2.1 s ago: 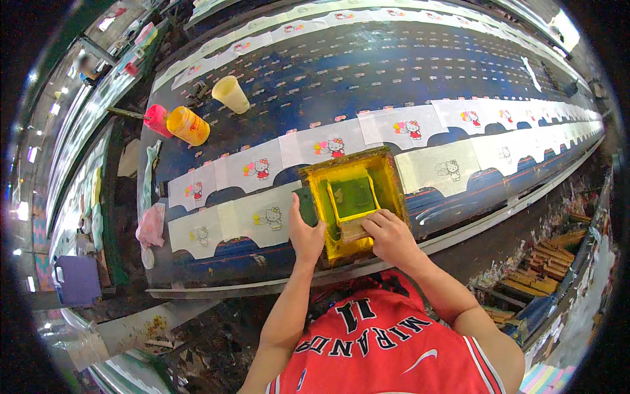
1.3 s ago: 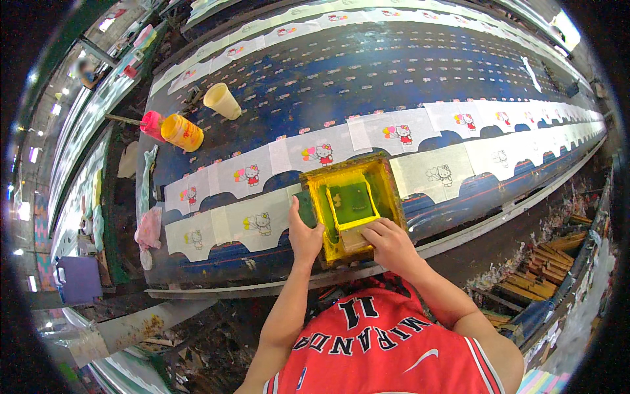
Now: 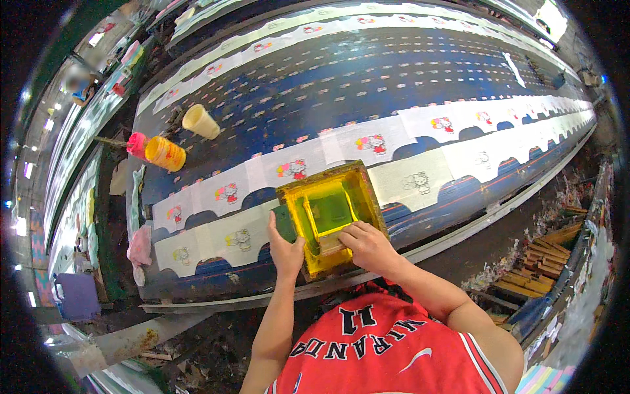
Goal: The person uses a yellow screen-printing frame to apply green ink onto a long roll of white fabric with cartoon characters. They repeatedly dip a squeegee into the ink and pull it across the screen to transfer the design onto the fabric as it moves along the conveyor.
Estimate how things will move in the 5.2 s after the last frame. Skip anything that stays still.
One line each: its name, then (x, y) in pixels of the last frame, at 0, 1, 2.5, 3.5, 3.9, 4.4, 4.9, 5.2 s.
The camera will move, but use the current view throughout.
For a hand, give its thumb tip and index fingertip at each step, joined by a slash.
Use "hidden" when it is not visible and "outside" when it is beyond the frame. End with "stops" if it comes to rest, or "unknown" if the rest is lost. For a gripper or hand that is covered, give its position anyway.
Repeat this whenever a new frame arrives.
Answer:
yellow screen-printing frame: (332, 219) (409, 194) (448, 174) (471, 173) (472, 169) (471, 170) (505, 154) (508, 154)
wooden squeegee: (336, 240) (419, 210) (459, 194) (491, 195) (478, 169) (485, 184) (516, 166) (523, 164)
left hand: (301, 235)/(272, 212) (379, 209)/(361, 180) (423, 193)/(408, 164) (451, 187)/(439, 160) (451, 183)/(442, 156) (452, 181)/(439, 158) (491, 163)/(482, 140) (497, 163)/(487, 143)
right hand: (352, 247)/(345, 240) (431, 216)/(426, 207) (470, 200)/(468, 192) (499, 202)/(496, 192) (486, 174)/(484, 168) (492, 189)/(490, 182) (523, 173)/(520, 164) (529, 170)/(527, 163)

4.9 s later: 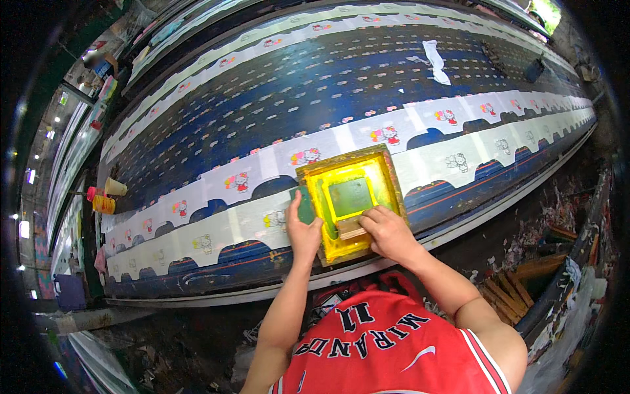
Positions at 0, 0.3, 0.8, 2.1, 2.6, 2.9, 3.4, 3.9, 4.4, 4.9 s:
yellow screen-printing frame: (351, 204) (377, 198) (375, 200) (377, 198) (443, 173) (447, 174) (447, 174) (449, 174) (475, 158) (493, 158)
wooden squeegee: (353, 227) (386, 218) (386, 221) (385, 220) (456, 188) (463, 187) (467, 196) (452, 165) (492, 174) (508, 169)
left hand: (316, 220)/(298, 192) (343, 215)/(325, 189) (342, 216)/(324, 191) (344, 214)/(326, 188) (418, 189)/(401, 162) (423, 187)/(407, 163) (422, 188)/(407, 164) (424, 188)/(410, 162) (456, 172)/(442, 149) (478, 168)/(466, 146)
right hand: (373, 235)/(363, 223) (403, 226)/(395, 216) (402, 228)/(396, 219) (399, 225)/(395, 219) (467, 194)/(461, 184) (473, 192)/(470, 186) (476, 199)/(471, 192) (461, 168)/(459, 163) (500, 179)/(497, 173) (515, 174)/(511, 167)

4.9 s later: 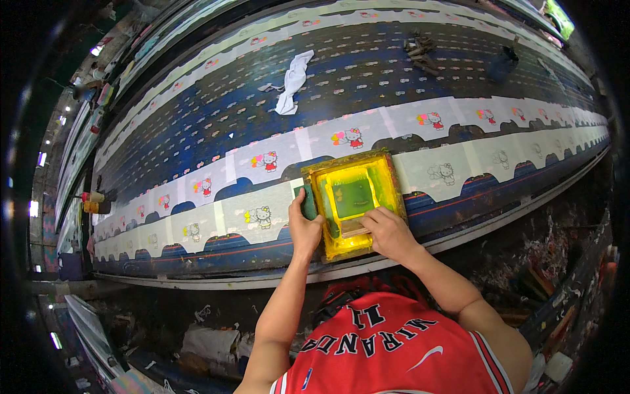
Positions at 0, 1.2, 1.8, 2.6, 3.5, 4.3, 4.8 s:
yellow screen-printing frame: (354, 204) (355, 203) (432, 183) (431, 184) (433, 184) (488, 167) (489, 169)
wooden squeegee: (357, 226) (358, 228) (444, 201) (446, 202) (431, 159) (500, 181) (503, 183)
left hand: (318, 217)/(301, 191) (320, 217)/(302, 191) (404, 196)/(386, 171) (404, 197)/(386, 171) (404, 198)/(387, 172) (467, 178)/(455, 153) (473, 178)/(458, 156)
right hand: (373, 234)/(364, 223) (372, 234)/(365, 227) (457, 206)/(450, 198) (457, 209)/(452, 199) (441, 163)/(436, 158) (508, 187)/(504, 178) (510, 189)/(507, 181)

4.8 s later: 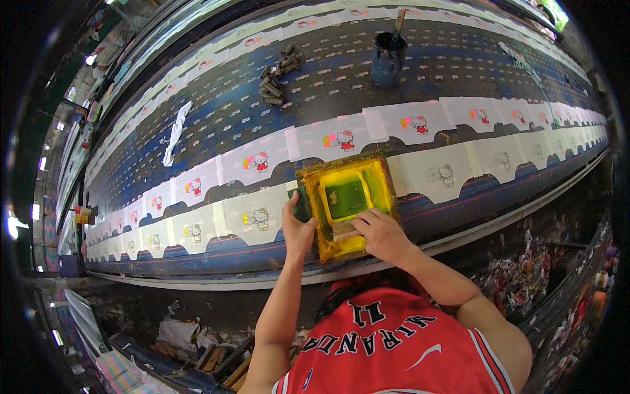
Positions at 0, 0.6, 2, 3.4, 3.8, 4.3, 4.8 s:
yellow screen-printing frame: (348, 206) (349, 206) (433, 186) (434, 186) (434, 186) (489, 168) (489, 170)
wooden squeegee: (349, 229) (353, 239) (444, 206) (429, 160) (444, 207) (502, 186) (505, 186)
left hand: (314, 219)/(296, 194) (316, 219)/(298, 193) (405, 197)/(388, 170) (405, 198)/(390, 169) (405, 197)/(389, 170) (471, 178)/(457, 153) (470, 178)/(460, 154)
right hand: (364, 236)/(357, 226) (369, 244)/(360, 233) (458, 212)/(453, 202) (442, 164)/(438, 157) (456, 213)/(451, 205) (509, 193)/(506, 184) (512, 193)/(510, 186)

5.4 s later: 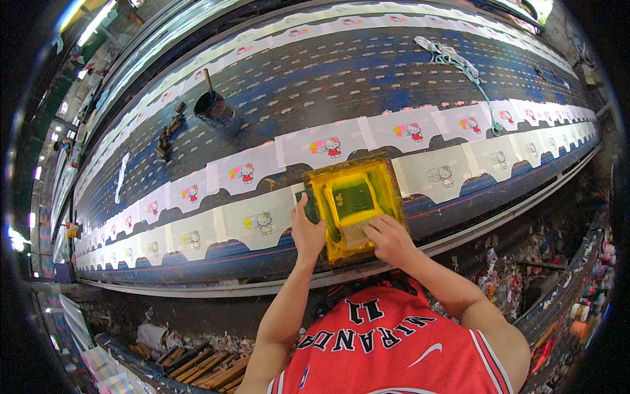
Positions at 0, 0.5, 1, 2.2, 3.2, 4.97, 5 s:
yellow screen-printing frame: (355, 208) (355, 207) (401, 191) (432, 186) (435, 186) (489, 172) (488, 169)
wooden squeegee: (360, 234) (354, 214) (409, 214) (447, 206) (446, 206) (498, 174) (495, 165)
left hand: (321, 221)/(303, 193) (321, 220)/(303, 194) (368, 206)/(349, 178) (404, 198)/(387, 172) (407, 199)/(390, 173) (471, 180)/(460, 156) (471, 179)/(460, 155)
right hand: (376, 239)/(367, 229) (368, 221)/(360, 213) (424, 221)/(417, 210) (458, 213)/(453, 203) (456, 211)/(454, 205) (506, 179)/(503, 171) (502, 171)/(499, 164)

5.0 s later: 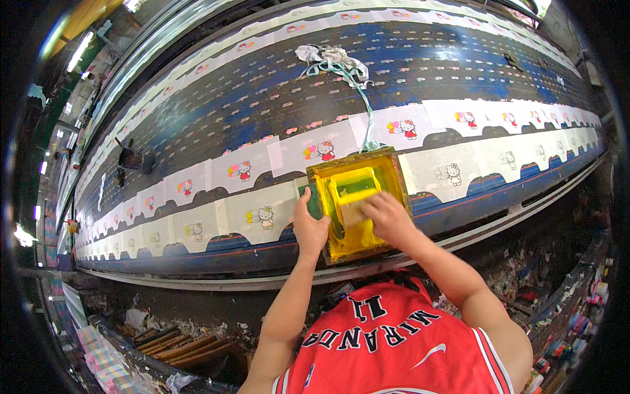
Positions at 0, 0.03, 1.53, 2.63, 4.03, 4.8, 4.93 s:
yellow screen-printing frame: (359, 204) (358, 200) (439, 182) (441, 181) (492, 167) stops
wooden squeegee: (357, 211) (354, 199) (450, 202) (439, 164) (510, 183) (499, 146) (498, 144)
left hand: (324, 214)/(306, 188) (324, 213)/(306, 186) (411, 194)/(392, 166) (412, 192)/(395, 165) (475, 176)/(462, 152) stops
right hand: (374, 217)/(365, 208) (371, 205)/(362, 197) (462, 210)/(460, 202) (450, 169)/(447, 162) (517, 191)/(516, 182) (506, 152)/(504, 146) (504, 148)/(503, 143)

